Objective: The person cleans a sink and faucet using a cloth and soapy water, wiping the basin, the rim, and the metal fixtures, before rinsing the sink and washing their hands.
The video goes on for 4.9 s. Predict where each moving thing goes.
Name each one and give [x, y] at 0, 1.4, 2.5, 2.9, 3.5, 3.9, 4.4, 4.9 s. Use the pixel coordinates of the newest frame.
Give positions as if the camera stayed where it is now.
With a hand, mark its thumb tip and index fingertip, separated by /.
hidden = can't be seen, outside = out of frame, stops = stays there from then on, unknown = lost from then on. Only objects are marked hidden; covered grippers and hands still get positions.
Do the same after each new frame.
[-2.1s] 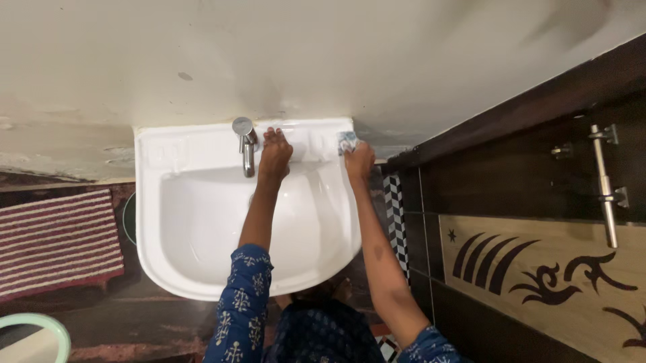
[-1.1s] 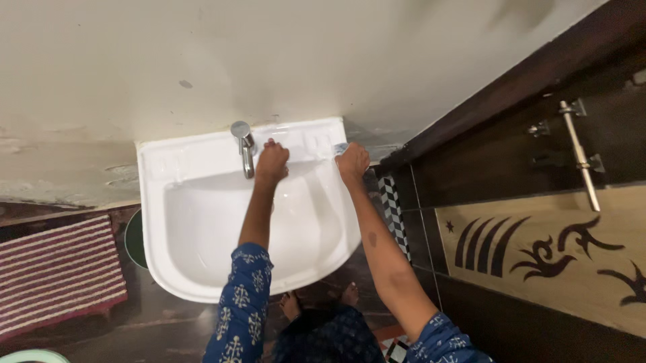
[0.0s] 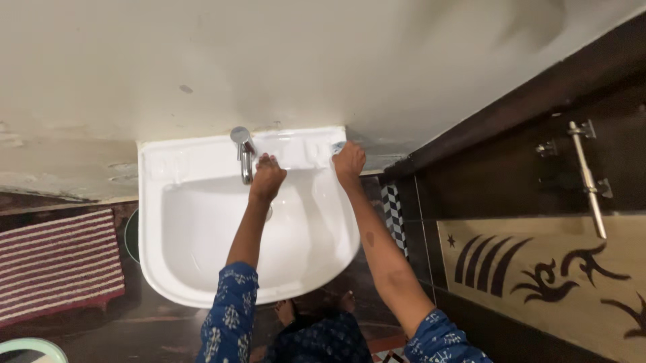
soapy blue-green scrub cloth: [339, 148] [295, 148] [303, 146] [291, 160] [311, 145] [280, 159] [315, 153] [271, 180]
left hand: [272, 172]/[274, 171] [255, 157]/[238, 143] [257, 162]/[240, 144] [254, 155]/[236, 136] [255, 162]/[244, 144] [258, 157]/[241, 138] [192, 212]/[180, 195] [185, 218]/[146, 198]
right hand: [339, 156]/[345, 153] [285, 161]/[286, 164] [287, 156]/[296, 162] [286, 177]/[292, 180] [297, 153]/[303, 158] [283, 175]/[282, 174] [302, 171]/[311, 166] [267, 186]/[268, 187]

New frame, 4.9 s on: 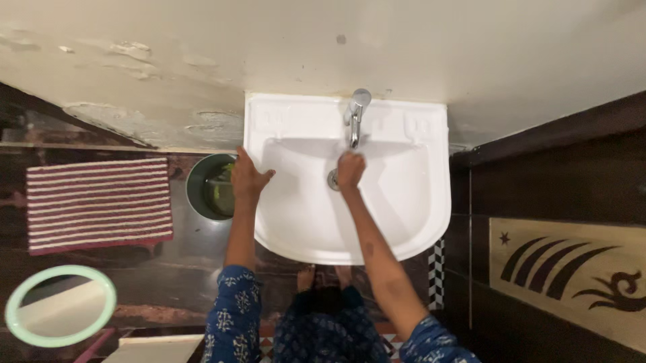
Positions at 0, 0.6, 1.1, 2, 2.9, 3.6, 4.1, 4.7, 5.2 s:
soapy blue-green scrub cloth: [352, 148] [337, 114] [287, 114] [336, 122] [286, 130] [263, 106] [255, 172] [264, 114] [257, 130]
left hand: [274, 173]/[239, 149] [276, 170]/[241, 145] [274, 166]/[242, 144] [271, 199]/[243, 187] [270, 190]/[243, 178] [269, 185]/[245, 173] [256, 192]/[241, 190] [265, 203]/[237, 195] [264, 201]/[237, 192]
right hand: [348, 154]/[349, 156] [322, 129]/[327, 134] [270, 131]/[271, 128] [323, 147]/[333, 139] [280, 150]/[283, 151] [248, 126]/[255, 126] [252, 189]/[256, 183] [249, 130]/[259, 131] [238, 154]/[252, 152]

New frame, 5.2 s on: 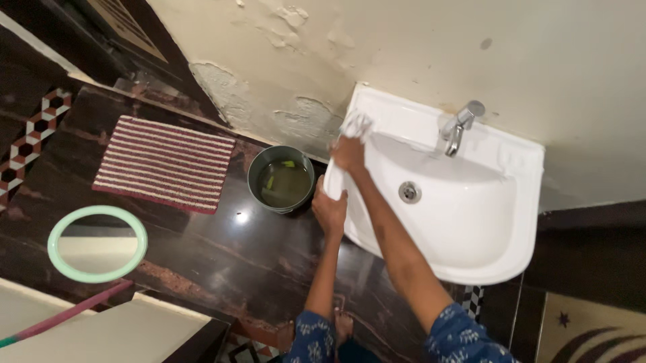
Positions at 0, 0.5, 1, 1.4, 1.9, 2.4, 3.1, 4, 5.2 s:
soapy blue-green scrub cloth: [353, 128] [337, 190] [346, 227] [343, 202] [347, 148] [351, 135] [392, 248] [492, 287] [381, 251]
left hand: [345, 191]/[323, 176] [311, 227]/[309, 203] [320, 212]/[321, 198] [310, 201]/[311, 191] [308, 200]/[309, 186] [289, 204]/[293, 191] [339, 234]/[335, 219] [337, 237]/[347, 232] [334, 229]/[339, 224]
right hand: [329, 144]/[339, 147] [321, 214]/[326, 209] [336, 238]/[345, 225] [326, 207]/[331, 211] [335, 155]/[337, 155] [335, 145]/[334, 147] [386, 259]/[385, 247] [470, 298]/[481, 266] [368, 260]/[374, 242]

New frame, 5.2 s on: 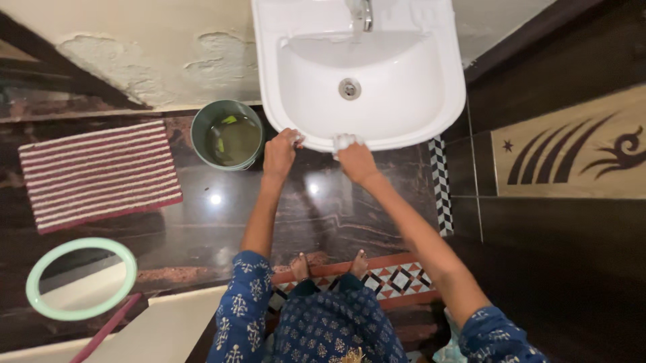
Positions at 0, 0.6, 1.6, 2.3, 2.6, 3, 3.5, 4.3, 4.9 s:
soapy blue-green scrub cloth: [346, 144] [351, 148] [449, 73] [317, 145] [377, 146] [418, 88] [388, 155] [367, 93] [315, 138]
left hand: [296, 142]/[299, 135] [296, 141]/[296, 140] [309, 139]/[310, 129] [306, 131]/[302, 117] [304, 129]/[310, 123] [305, 128]/[306, 119] [301, 134]/[298, 126] [340, 146]/[332, 130] [334, 139]/[314, 122]
right hand: [339, 157]/[337, 140] [353, 167]/[353, 160] [441, 76]/[449, 60] [316, 153]/[311, 152] [383, 151]/[383, 151] [418, 100]/[407, 88] [391, 160]/[382, 159] [371, 106]/[359, 95] [317, 149]/[308, 147]

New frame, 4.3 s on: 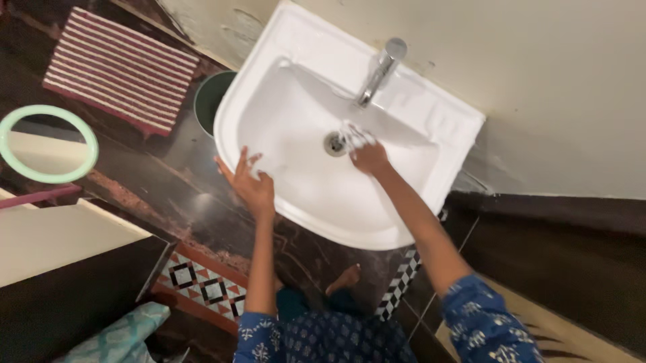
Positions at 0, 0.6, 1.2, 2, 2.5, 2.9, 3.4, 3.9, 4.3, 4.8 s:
soapy blue-green scrub cloth: [355, 137] [269, 149] [280, 145] [305, 110] [315, 172] [294, 169] [285, 46] [290, 160] [296, 165] [293, 64]
left hand: [258, 175]/[259, 155] [253, 166]/[239, 137] [248, 162]/[228, 140] [246, 158]/[234, 135] [244, 158]/[238, 139] [238, 154]/[225, 131] [238, 157]/[222, 121] [243, 164]/[226, 131] [245, 163]/[231, 131] [239, 145]/[225, 126]
right hand: [351, 152]/[348, 134] [260, 161]/[259, 153] [276, 163]/[280, 162] [310, 118]/[308, 115] [329, 179]/[330, 179] [309, 176]/[296, 173] [289, 70]/[284, 62] [299, 165]/[298, 165] [306, 164]/[304, 163] [297, 78]/[295, 74]

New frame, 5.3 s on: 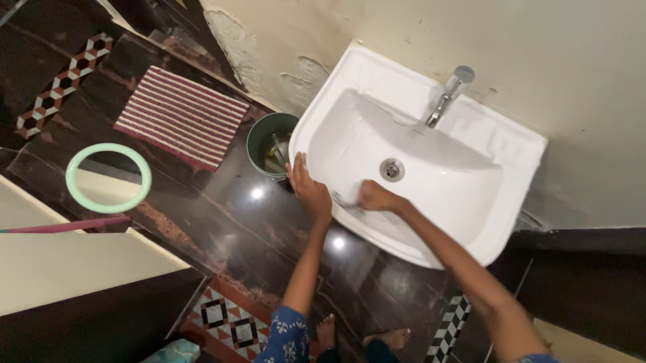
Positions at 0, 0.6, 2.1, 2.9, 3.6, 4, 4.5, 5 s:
soapy blue-green scrub cloth: [347, 198] [360, 125] [389, 217] [354, 181] [394, 230] [463, 180] [374, 142] [404, 236]
left hand: [309, 180]/[305, 154] [313, 167]/[301, 146] [320, 180]/[312, 153] [358, 210]/[365, 201] [357, 205]/[364, 198] [358, 204]/[365, 198] [356, 198]/[364, 194] [353, 202]/[360, 195]
right hand: [361, 202]/[369, 204] [362, 145]/[361, 145] [399, 225]/[395, 223] [364, 200]/[354, 193] [405, 244]/[405, 239] [473, 197]/[476, 199] [384, 162]/[386, 164] [415, 247]/[428, 252]

